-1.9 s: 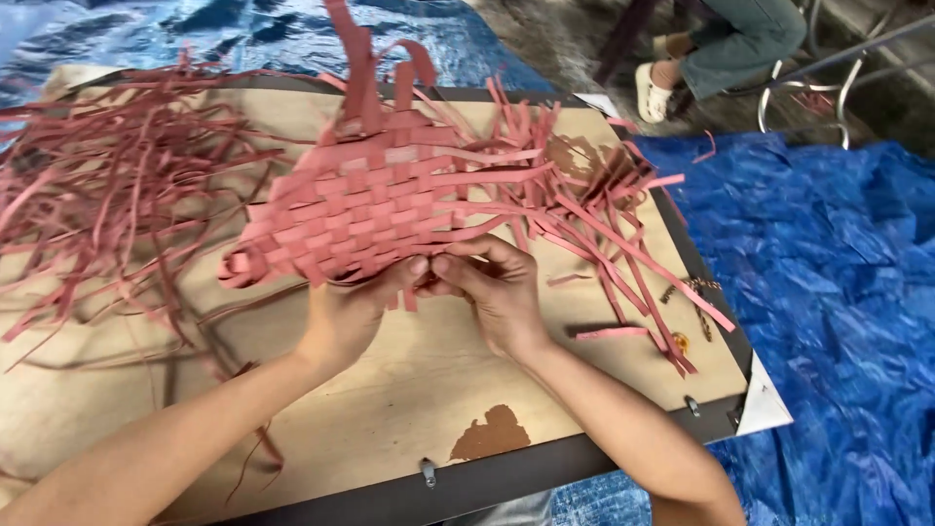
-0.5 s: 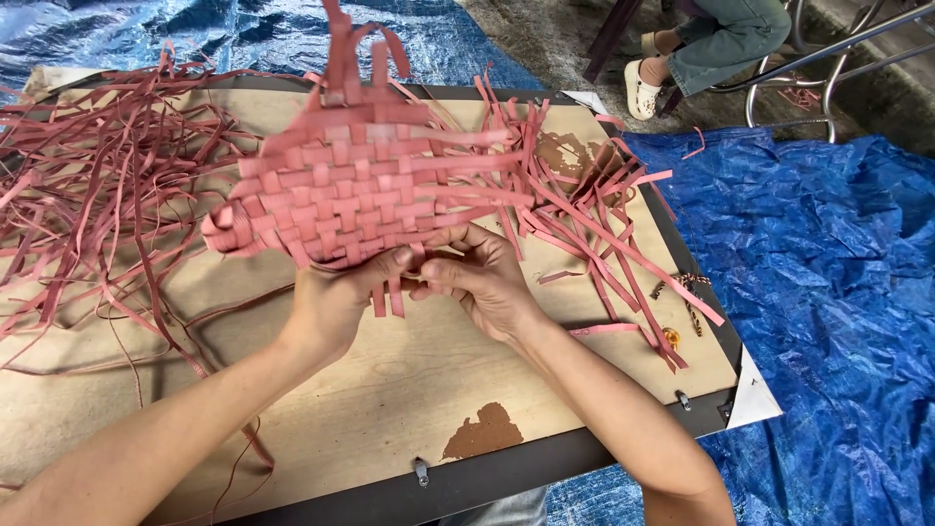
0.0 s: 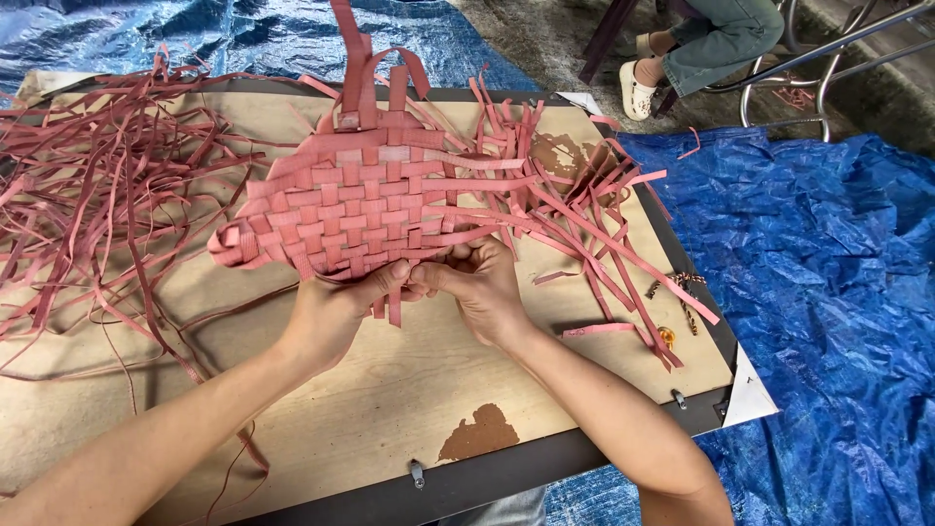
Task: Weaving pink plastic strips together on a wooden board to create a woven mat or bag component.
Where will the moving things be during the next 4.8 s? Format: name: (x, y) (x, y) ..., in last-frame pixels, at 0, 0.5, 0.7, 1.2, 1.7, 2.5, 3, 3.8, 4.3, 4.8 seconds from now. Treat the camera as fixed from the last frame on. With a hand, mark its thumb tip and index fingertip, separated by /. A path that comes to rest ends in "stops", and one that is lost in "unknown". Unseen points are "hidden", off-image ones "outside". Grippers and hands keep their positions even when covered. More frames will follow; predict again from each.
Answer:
pink woven strip piece: (351, 197) (338, 182) (349, 186) (359, 177) (339, 168) (349, 159) (355, 154) (353, 160) (358, 164) (389, 174)
left hand: (423, 262)/(409, 280) (414, 244)/(408, 258) (412, 257)/(403, 271) (394, 238)/(405, 242) (377, 207)/(379, 198) (385, 212)/(390, 199) (384, 212)/(398, 211) (375, 213)/(381, 175) (392, 205)/(381, 222) (405, 212)/(389, 235)
right hand: (411, 274)/(423, 256) (432, 242)/(427, 235) (416, 261)/(418, 243) (427, 250)/(435, 242) (441, 246)/(454, 242) (413, 269)/(417, 250) (438, 237)/(441, 239) (428, 254)/(410, 246) (422, 266)/(411, 258) (421, 262)/(430, 254)

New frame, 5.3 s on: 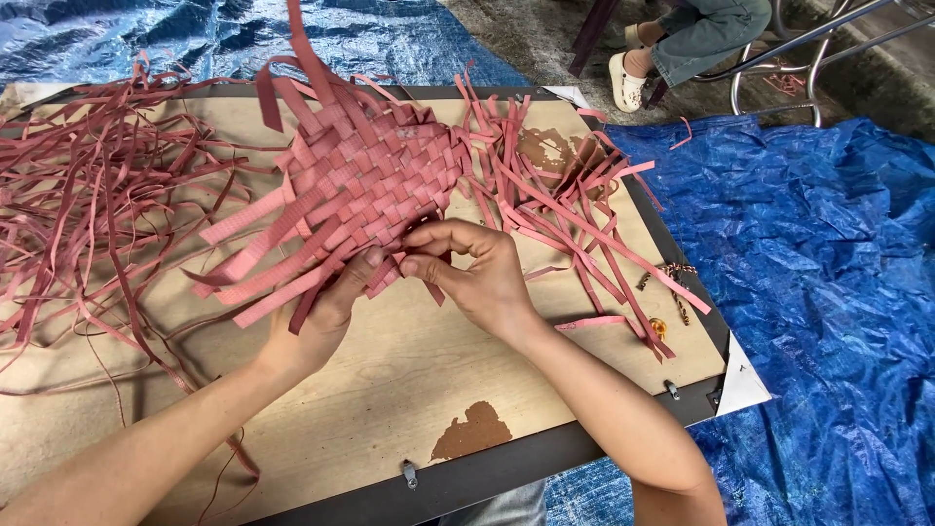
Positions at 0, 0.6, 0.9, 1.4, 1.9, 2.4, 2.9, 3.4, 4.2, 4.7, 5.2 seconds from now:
pink woven strip piece: (365, 178) (362, 185) (374, 194) (364, 191) (351, 182) (353, 180) (375, 197) (357, 185) (370, 188) (386, 191) (355, 162)
left hand: (393, 217)/(384, 244) (397, 240)/(388, 258) (402, 250)/(392, 260) (388, 245)/(380, 262) (374, 230)/(370, 244) (387, 225)/(378, 245) (401, 251)/(388, 260) (380, 241)/(381, 245) (370, 253)/(355, 254) (389, 255)/(378, 254) (377, 231)/(378, 212)
right hand: (399, 262)/(404, 241) (399, 270)/(402, 254) (398, 270)/(398, 260) (383, 263)/(398, 261) (390, 275)/(382, 259) (393, 276)/(397, 255) (400, 270)/(399, 268) (396, 263)/(384, 263) (401, 263)/(389, 274) (397, 267)/(396, 263) (413, 249)/(404, 247)

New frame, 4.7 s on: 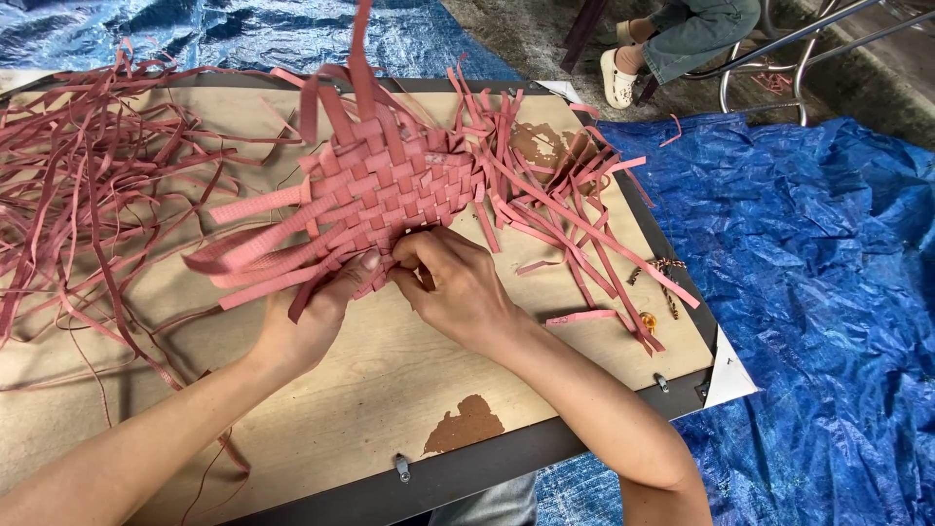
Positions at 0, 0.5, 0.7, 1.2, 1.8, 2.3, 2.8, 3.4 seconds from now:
pink woven strip piece: (384, 186) (354, 155) (341, 148) (345, 155) (334, 145) (370, 175) (326, 137) (434, 192)
left hand: (388, 250)/(376, 248) (377, 225)/(377, 207) (363, 219)/(361, 201) (374, 213)/(363, 185) (363, 213)/(361, 189) (389, 235)/(387, 210) (358, 217)/(353, 189) (444, 322)/(437, 207)
right hand: (396, 262)/(395, 258) (412, 244)/(403, 242) (398, 272)/(393, 273) (405, 258)/(387, 274) (404, 250)/(399, 247) (412, 245)/(419, 234) (410, 263)/(401, 250) (441, 257)/(454, 239)

